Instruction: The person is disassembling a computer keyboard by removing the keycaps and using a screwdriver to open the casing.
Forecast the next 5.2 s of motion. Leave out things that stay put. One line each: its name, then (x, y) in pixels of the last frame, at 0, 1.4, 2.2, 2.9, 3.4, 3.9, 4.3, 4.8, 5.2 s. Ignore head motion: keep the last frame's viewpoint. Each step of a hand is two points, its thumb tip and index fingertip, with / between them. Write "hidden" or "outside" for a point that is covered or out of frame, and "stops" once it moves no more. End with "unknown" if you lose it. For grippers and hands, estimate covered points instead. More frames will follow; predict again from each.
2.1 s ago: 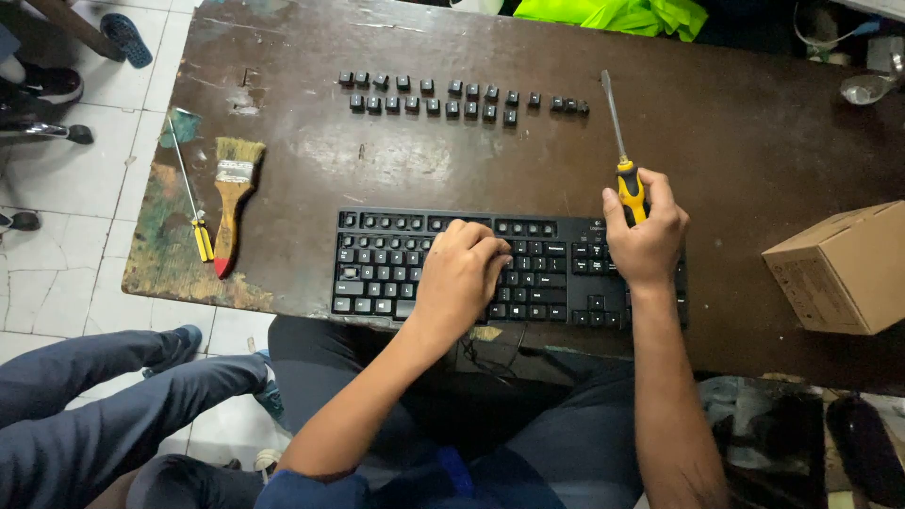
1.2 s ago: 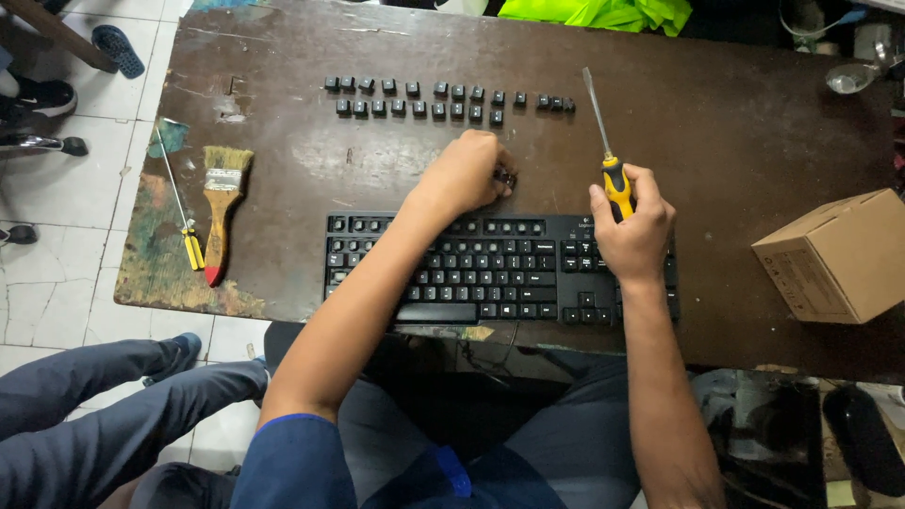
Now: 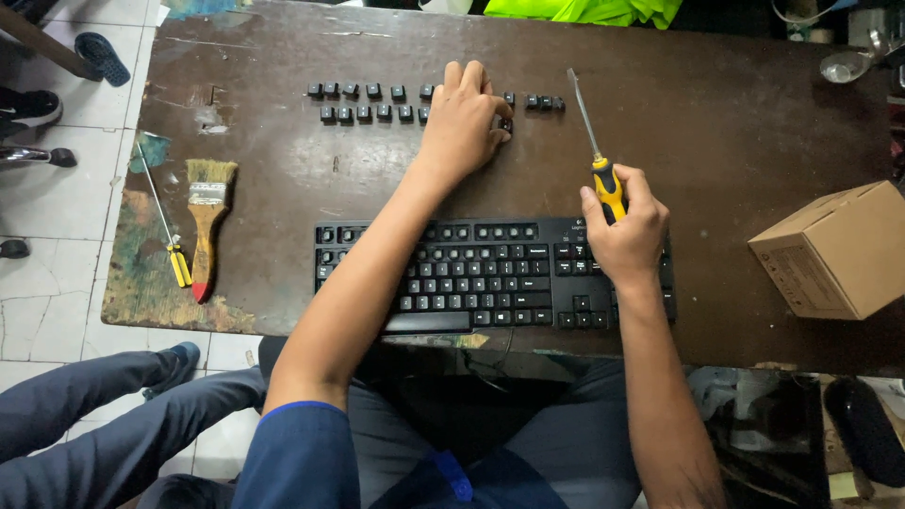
small black keycap: hidden hidden hidden hidden (501, 254) (502, 254) (516, 182) (516, 176) (537, 125)
left hand: (506, 139)/(508, 116) (556, 110)/(558, 77) (555, 110)/(546, 75) (482, 264)/(486, 235) (502, 269)/(497, 249) (507, 263)/(497, 257) (518, 185)/(516, 181) (513, 189)/(515, 174) (537, 144)/(537, 112)

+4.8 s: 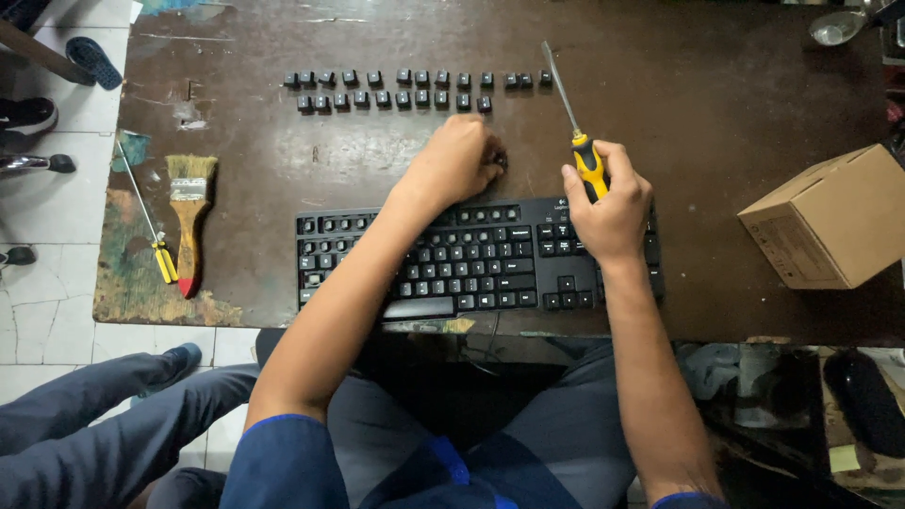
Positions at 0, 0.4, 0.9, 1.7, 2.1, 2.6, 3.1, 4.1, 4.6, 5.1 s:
large screwdriver with yellow and black handle: (578, 136) (576, 136) (576, 136) (576, 136) (578, 138) (578, 137) (570, 140) (395, 106) stops
small black keycap: (499, 158) (517, 105) (509, 106) stops
small black keycap: hidden hidden hidden hidden (500, 236) (511, 195) (511, 167) stops
left hand: (496, 171)/(498, 156) (519, 124)/(517, 91) (507, 120)/(508, 98) (506, 118)/(506, 88) (507, 250)/(501, 227) (519, 200)/(516, 196) (532, 135)/(534, 117) (379, 29)/(418, 45) (387, 33)/(427, 50) (386, 32)/(427, 45)
right hand: (573, 168)/(588, 150) (567, 169)/(587, 155) (565, 171)/(587, 155) (567, 170)/(588, 155) (574, 168)/(588, 152) (576, 166)/(589, 150) (566, 170)/(582, 150) (507, 116)/(507, 93) stops

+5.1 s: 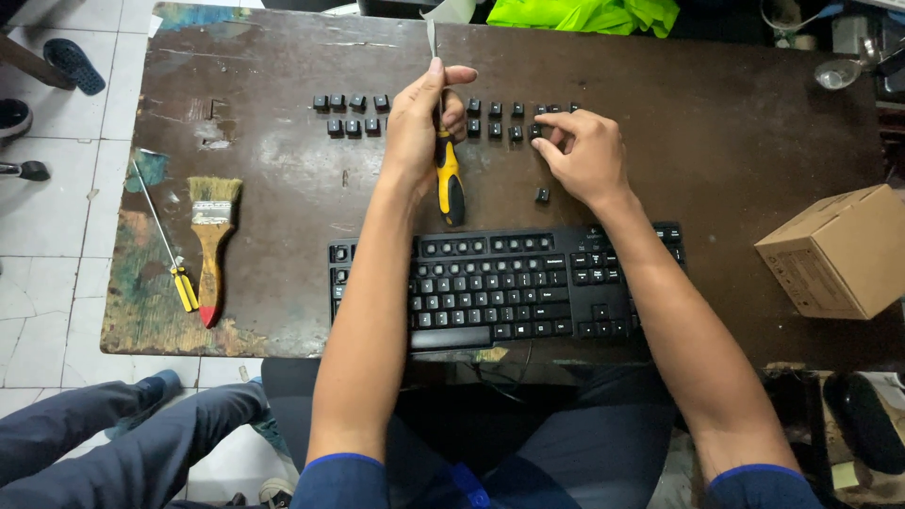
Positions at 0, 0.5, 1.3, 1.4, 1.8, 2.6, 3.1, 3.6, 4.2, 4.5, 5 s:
large screwdriver with yellow and black handle: (443, 136) (444, 136) (444, 137) (445, 138) (449, 140) (454, 141) (453, 141) (477, 141) (650, 247) (658, 273) (639, 268)
small black keycap: (543, 195) (543, 194) (535, 176) (542, 176) (549, 174) (548, 146) (551, 133) stops
left hand: (439, 63)/(475, 76) (441, 63)/(476, 76) (443, 63)/(477, 80) (444, 64)/(478, 83) (448, 66)/(482, 84) (454, 67)/(487, 87) (453, 66)/(488, 84) (473, 66)/(510, 88) (551, 259)/(546, 226) (547, 273)/(546, 255) (548, 268)/(548, 253)
right hand: (537, 141)/(536, 119) (544, 204)/(547, 186) (535, 183)/(530, 168) (537, 192)/(534, 166) (553, 183)/(547, 169) (551, 148)/(548, 142) (553, 135)/(549, 129) (564, 180)/(561, 141) (664, 270)/(646, 243) (669, 294)/(642, 270) (648, 274)/(636, 266)

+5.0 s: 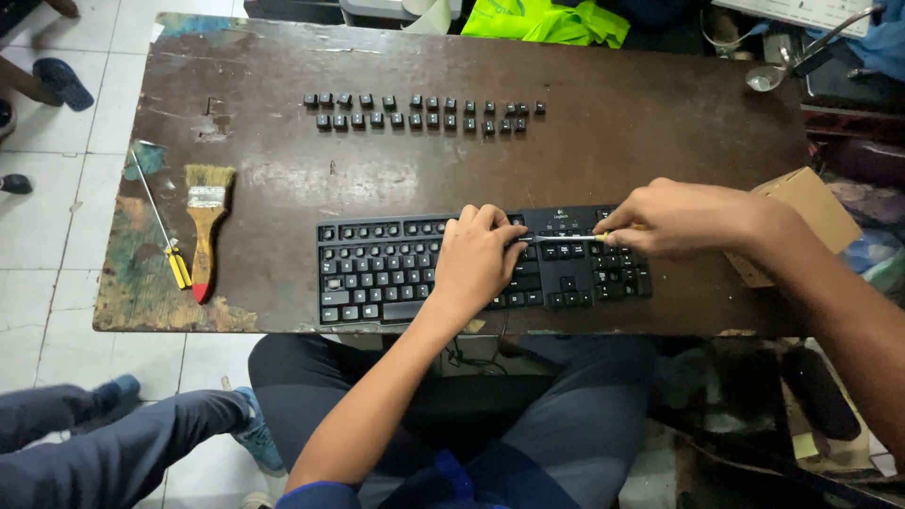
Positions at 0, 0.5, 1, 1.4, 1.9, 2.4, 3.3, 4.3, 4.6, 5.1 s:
large screwdriver with yellow and black handle: (601, 238) (562, 248) (545, 159) (547, 158) (556, 106) (554, 107) (596, 144) (417, 271) (387, 270) (388, 266)
wide black keycap: (523, 238) (523, 241) (539, 178) (538, 170) (544, 120) stops
medium-width black keycap: hidden hidden hidden hidden (330, 266) (330, 266) (330, 266) (330, 266) (330, 266) (312, 213)
left hand: (523, 244)/(523, 231) (521, 247)/(520, 241) (533, 178)/(535, 166) (530, 174)/(530, 160) (529, 177)/(532, 163) (531, 178)/(533, 164) (467, 128)/(471, 112) (325, 278)/(325, 259) (333, 278)/(330, 263) (311, 221)/(308, 211)
right hand: (609, 240)/(600, 237) (581, 271)/(602, 276) (544, 188)/(544, 163) (546, 180)/(546, 161) (550, 129)/(551, 109) (550, 131)/(551, 110) (585, 168)/(593, 125) (437, 284)/(412, 261) (409, 286)/(399, 263) (411, 287)/(401, 269)

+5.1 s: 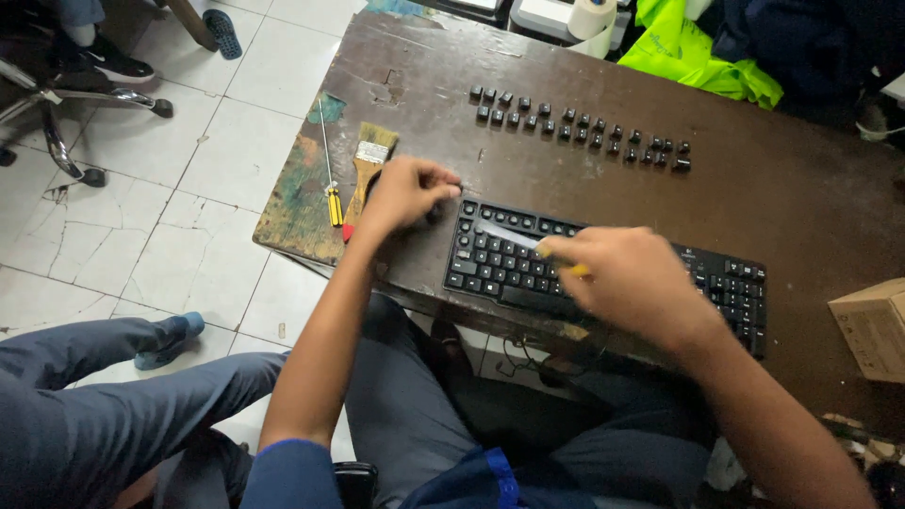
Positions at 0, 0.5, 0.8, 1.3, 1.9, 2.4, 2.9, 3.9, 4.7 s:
large screwdriver with yellow and black handle: (543, 249) (628, 219) (635, 217) (640, 219) (642, 218) (641, 218) (635, 223) (510, 256) (569, 262)
medium-width black keycap: (458, 188) (458, 150) (458, 147) (465, 125) stops
small black keycap: hidden hidden hidden hidden hidden hidden hidden (479, 243) (468, 178)
left hand: (455, 196)/(455, 185) (463, 144)/(459, 134) (469, 159)/(454, 134) (474, 131)/(456, 104) (472, 132)/(449, 103) (472, 133)/(451, 106) (479, 154)/(472, 143) (478, 249)/(478, 238) (465, 179)/(467, 174)
right hand: (562, 273)/(553, 255) (626, 242)/(629, 212) (632, 241)/(637, 208) (634, 242)/(640, 209) (634, 242)/(641, 209) (634, 242)/(640, 208) (633, 244)/(636, 215) (528, 292)/(541, 288) (575, 276)/(571, 254)

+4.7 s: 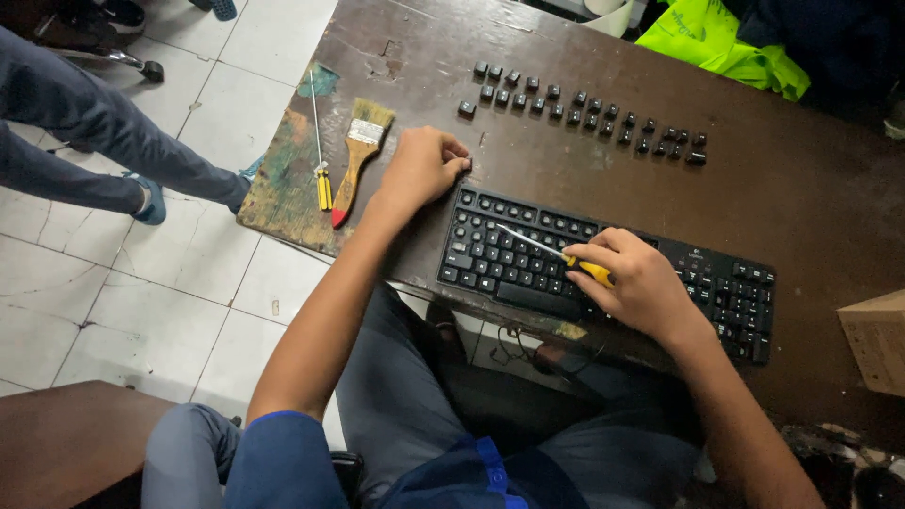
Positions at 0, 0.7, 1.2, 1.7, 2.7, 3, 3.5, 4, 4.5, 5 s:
small black keycap: (467, 163) (468, 155) (490, 114) stops
small black keycap: hidden hidden hidden hidden hidden (494, 237) (486, 238) (502, 195) (527, 185) (525, 185)
left hand: (463, 164)/(465, 158) (464, 165)/(469, 154) (480, 113)/(492, 103) (475, 112)/(484, 104) (495, 151)/(496, 142) (491, 251)/(494, 233) (490, 248)/(490, 234) (500, 197)/(503, 188) (528, 186)/(537, 144) (523, 183)/(535, 144)
right hand: (574, 274)/(571, 250) (575, 270)/(572, 248) (576, 269)/(571, 246) (576, 267)/(571, 243) (579, 267)/(575, 245) (590, 275)/(577, 254) (568, 284)/(558, 272) (575, 290)/(569, 270) (537, 204)/(536, 177) (530, 193)/(530, 178)

